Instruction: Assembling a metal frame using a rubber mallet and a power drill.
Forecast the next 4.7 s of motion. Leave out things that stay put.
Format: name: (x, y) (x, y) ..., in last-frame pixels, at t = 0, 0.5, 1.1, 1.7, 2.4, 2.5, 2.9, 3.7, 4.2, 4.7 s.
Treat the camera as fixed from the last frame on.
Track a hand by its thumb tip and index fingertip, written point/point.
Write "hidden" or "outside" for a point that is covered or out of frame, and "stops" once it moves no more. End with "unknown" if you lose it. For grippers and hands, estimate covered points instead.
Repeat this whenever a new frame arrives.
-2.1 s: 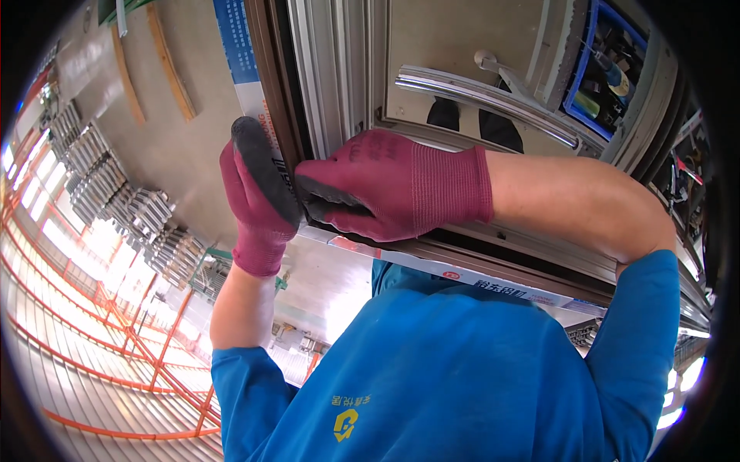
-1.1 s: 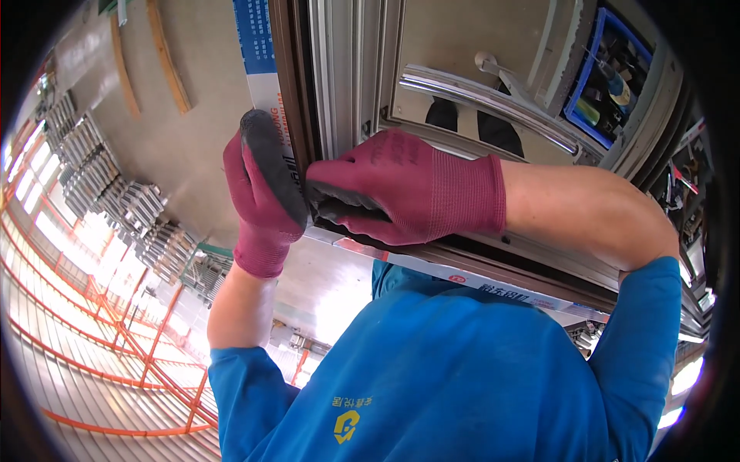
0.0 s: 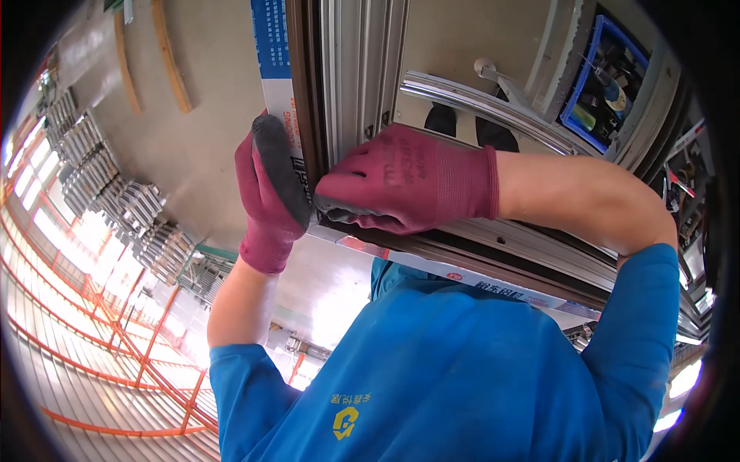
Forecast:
left hand: (326, 160)/(265, 112) (277, 127)/(282, 93) (331, 191)/(332, 131) (369, 133)/(359, 65) (165, 30)/(135, 22) (150, 14)/(121, 18) outside/(142, 1) unknown
right hand: (358, 219)/(336, 201) (368, 214)/(358, 192) (601, 225)/(601, 200) (650, 184)/(655, 176) unknown

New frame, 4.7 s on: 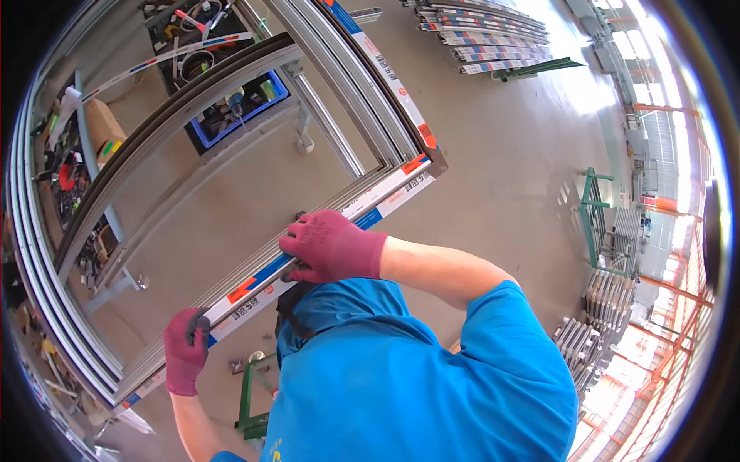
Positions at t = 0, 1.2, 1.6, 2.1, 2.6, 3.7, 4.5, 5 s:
short white aluminum strip with printed film: (318, 237) (323, 239) (274, 271) hidden hidden (251, 282) stops
yellow-faced rubber mallet: (330, 417) (330, 417) (330, 417) (330, 417) (337, 414) (163, 312) (152, 353) (162, 350)
small silver metal jig block: hidden hidden hidden hidden (348, 403) (122, 390) (110, 368) (108, 350)
left hand: (201, 322)/(201, 313) (225, 343)/(197, 321) (256, 323)/(222, 305) (318, 402)/(311, 409) (349, 403)/(349, 407) (134, 391)/(122, 401) (117, 368)/(106, 371) (114, 350)/(101, 354)
right hand: (295, 278)/(296, 250) (327, 246)/(329, 226) (339, 255)/(333, 223) (290, 400)/(274, 401) (336, 401)/(330, 401) (164, 294)/(148, 289) (134, 343)/(134, 332) (149, 321)/(149, 325)

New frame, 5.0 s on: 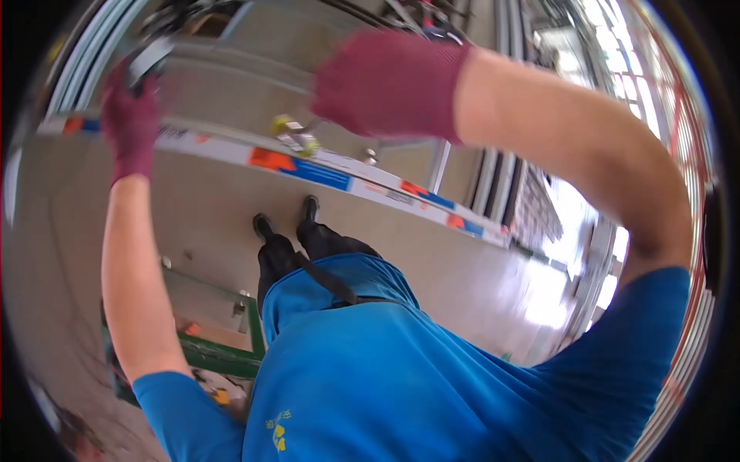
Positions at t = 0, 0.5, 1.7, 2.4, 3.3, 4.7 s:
yellow-faced rubber mallet: (312, 125) (438, 196) (427, 162) (405, 99) (347, 124) (365, 79)
small silver metal jig block: (150, 58) (119, 76) (290, 128) (301, 152) (296, 169) (304, 154)
left hand: (155, 66)/(139, 50) (114, 82)/(109, 63) (291, 133)/(290, 99) (302, 177)/(295, 142) (298, 194)/(285, 149) (301, 179)/(289, 140)
right hand: (369, 99)/(349, 98) (426, 231)/(433, 206) (430, 201)/(422, 187) (413, 142)/(401, 137) (373, 148)/(367, 158) (370, 116)/(366, 135)

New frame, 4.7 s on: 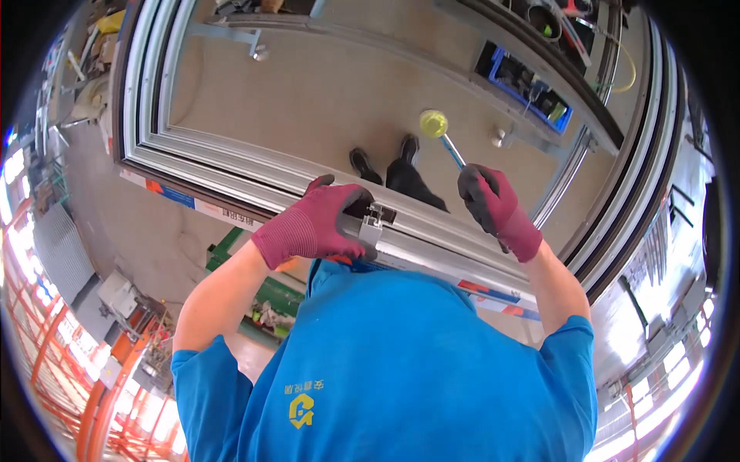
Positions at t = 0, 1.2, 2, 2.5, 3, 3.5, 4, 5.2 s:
yellow-faced rubber mallet: (452, 151) (315, 32) (312, 12) (319, 13) (319, 13) (319, 13) (319, 13) hidden
small silver metal jig block: (372, 226) (306, 33) (297, 9) (297, 9) (297, 9) (297, 9) (297, 9) hidden
blue power drill with taped collar: (538, 89) (538, 89) (538, 89) (538, 89) (498, 92) (373, 102) (394, 117) (445, 166)
left hand: (364, 255)/(366, 195) (266, 175)/(245, 149) (250, 181)/(237, 161) (221, 171)/(214, 164) (245, 152)/(236, 127) (380, 111)/(368, 105) (409, 157)/(373, 109) (246, 181)/(241, 171)
right hand: (461, 181)/(455, 197) (306, 30)/(315, 39) (333, 47)/(352, 32) (520, 81)/(530, 90) (482, 115)/(492, 118) (373, 181)/(385, 155) (434, 112)/(400, 98) (488, 136)/(447, 102)

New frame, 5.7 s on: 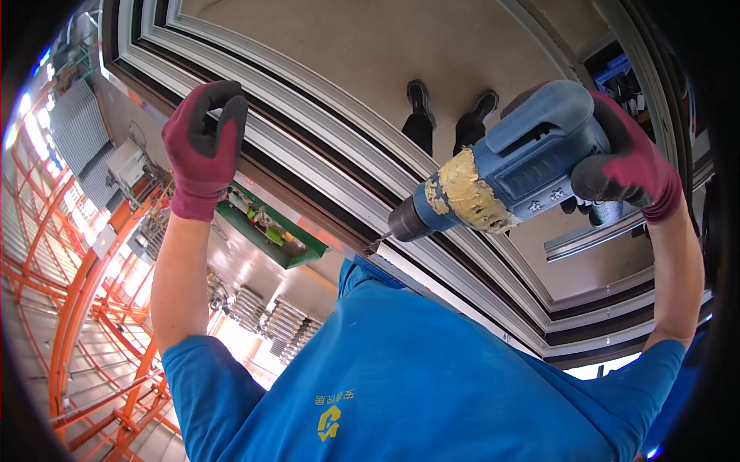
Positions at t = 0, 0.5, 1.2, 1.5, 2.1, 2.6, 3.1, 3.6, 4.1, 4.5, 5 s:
blue power drill with taped collar: (511, 173) (508, 183) (494, 182) (494, 181) (497, 178) (507, 138) (494, 135) (488, 142) (486, 145) (607, 133) (630, 119)
left hand: (236, 100)/(236, 87) (240, 99)/(235, 86) (244, 97)/(236, 84) (243, 97)/(235, 84) (242, 99)/(236, 86) (240, 103)/(236, 89) (238, 103)/(235, 88) (240, 100)/(234, 87) (233, 100)/(231, 86) (230, 106)/(231, 97) (230, 104)/(230, 103)
right hand: (592, 171)/(553, 85) (579, 212)/(553, 93) (556, 205)/(525, 93) (559, 205)/(518, 95) (545, 213)/(503, 105) (566, 158)/(535, 72) (549, 139)/(522, 64) (535, 148)/(514, 73) (519, 154)/(494, 90) (606, 147)/(580, 124) (634, 127)/(617, 112)

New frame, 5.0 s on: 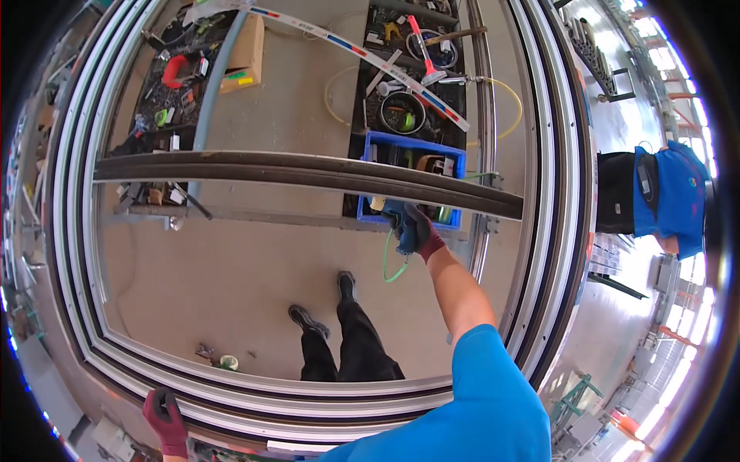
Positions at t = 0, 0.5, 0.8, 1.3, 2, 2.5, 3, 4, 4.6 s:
blue power drill with taped collar: (393, 211) (409, 152) (392, 161) (388, 202) (388, 202) hidden hidden hidden hidden
left hand: (167, 395)/(167, 394) (165, 389)/(164, 389) (166, 391)/(166, 388) (163, 381)/(160, 374) (387, 410)/(378, 400) (497, 383)/(492, 369) (505, 365)/(490, 362) (502, 372)/(491, 387) (486, 367)/(471, 384)
right hand: (409, 205)/(393, 210) (391, 186)/(388, 183) (381, 191)/(383, 184) (398, 329)/(407, 302) (495, 439)/(503, 425) (503, 410)/(499, 404) (530, 384)/(526, 378) (579, 322)/(573, 312) (582, 313)/(576, 304)

